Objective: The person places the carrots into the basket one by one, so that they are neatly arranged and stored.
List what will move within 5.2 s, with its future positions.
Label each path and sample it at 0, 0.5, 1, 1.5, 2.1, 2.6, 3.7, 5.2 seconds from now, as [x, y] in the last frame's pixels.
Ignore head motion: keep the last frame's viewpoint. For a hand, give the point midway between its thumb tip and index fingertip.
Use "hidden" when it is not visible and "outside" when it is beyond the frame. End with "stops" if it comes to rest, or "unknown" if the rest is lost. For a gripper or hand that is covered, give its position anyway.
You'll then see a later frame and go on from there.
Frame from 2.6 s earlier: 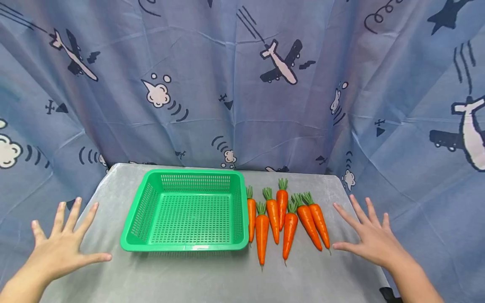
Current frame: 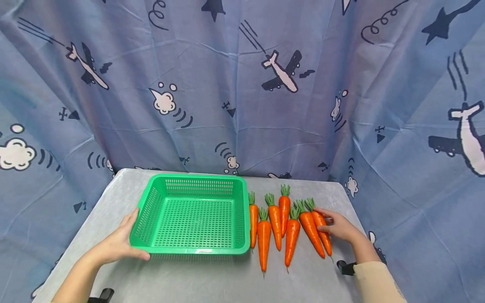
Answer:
orange carrot with green top: [321, 227] [324, 219] [315, 208] [298, 200] [274, 197] [255, 195] [218, 190] [170, 203]
right hand: [322, 218] [331, 207] [325, 196] [307, 189] [283, 186] [265, 183] [225, 177] [177, 192]

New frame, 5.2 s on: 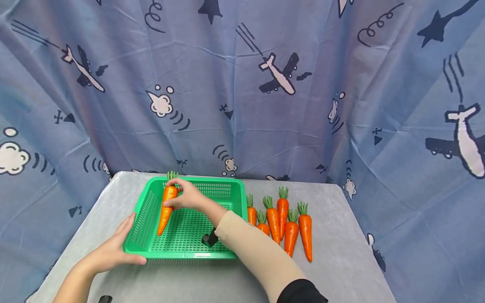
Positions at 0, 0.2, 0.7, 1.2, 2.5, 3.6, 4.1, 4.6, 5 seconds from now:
orange carrot with green top: [167, 206] [166, 210] [163, 217] [161, 223] stops
right hand: [174, 195] [172, 200] [169, 207] [169, 214] [173, 199] [205, 185] [232, 183] [256, 185] [276, 188]

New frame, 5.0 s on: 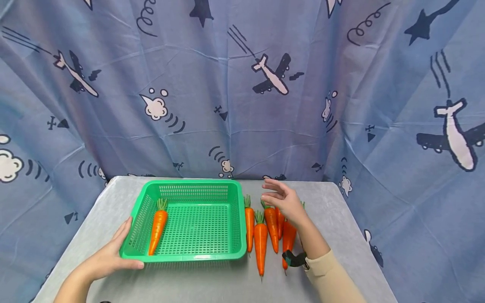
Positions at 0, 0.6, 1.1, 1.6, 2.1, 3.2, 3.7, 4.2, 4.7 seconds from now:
orange carrot with green top: [303, 231] [303, 231] [303, 231] [303, 231] [303, 232] [301, 217] [290, 209] [275, 203] [259, 199]
right hand: [272, 188] [293, 197] [307, 206] [309, 214] [307, 219] [312, 203] [301, 195] [286, 189] [271, 185]

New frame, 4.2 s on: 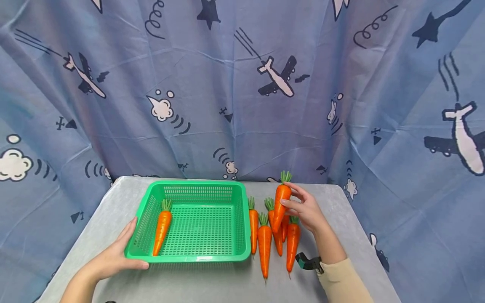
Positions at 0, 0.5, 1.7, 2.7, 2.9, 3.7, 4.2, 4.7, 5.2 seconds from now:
orange carrot with green top: [280, 205] [266, 201] [233, 199] [200, 202] [193, 204] [178, 216] [176, 224] [176, 229] [175, 229]
right hand: [290, 191] [275, 187] [239, 185] [206, 191] [200, 193] [183, 206] [182, 212] [183, 219] [182, 218]

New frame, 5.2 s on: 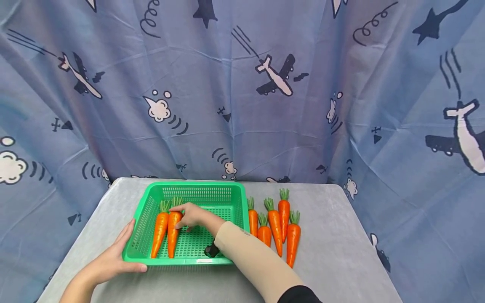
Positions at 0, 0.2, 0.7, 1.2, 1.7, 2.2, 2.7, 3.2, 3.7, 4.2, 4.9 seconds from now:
right hand: [180, 219] [180, 218] [182, 208] [187, 196] [203, 187] [229, 187] [258, 189] [283, 199] [299, 214] [298, 227] [303, 219]

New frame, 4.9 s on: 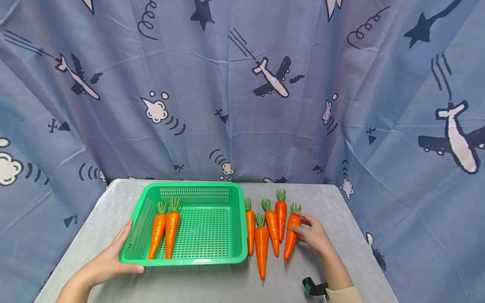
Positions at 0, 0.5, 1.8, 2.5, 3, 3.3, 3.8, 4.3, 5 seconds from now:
orange carrot with green top: [292, 233] [284, 224] [243, 205] [211, 201] [195, 207] [189, 215] [186, 224] [186, 231] [186, 232]
right hand: [300, 219] [293, 207] [251, 189] [217, 187] [201, 195] [195, 204] [191, 213] [189, 220] [192, 211]

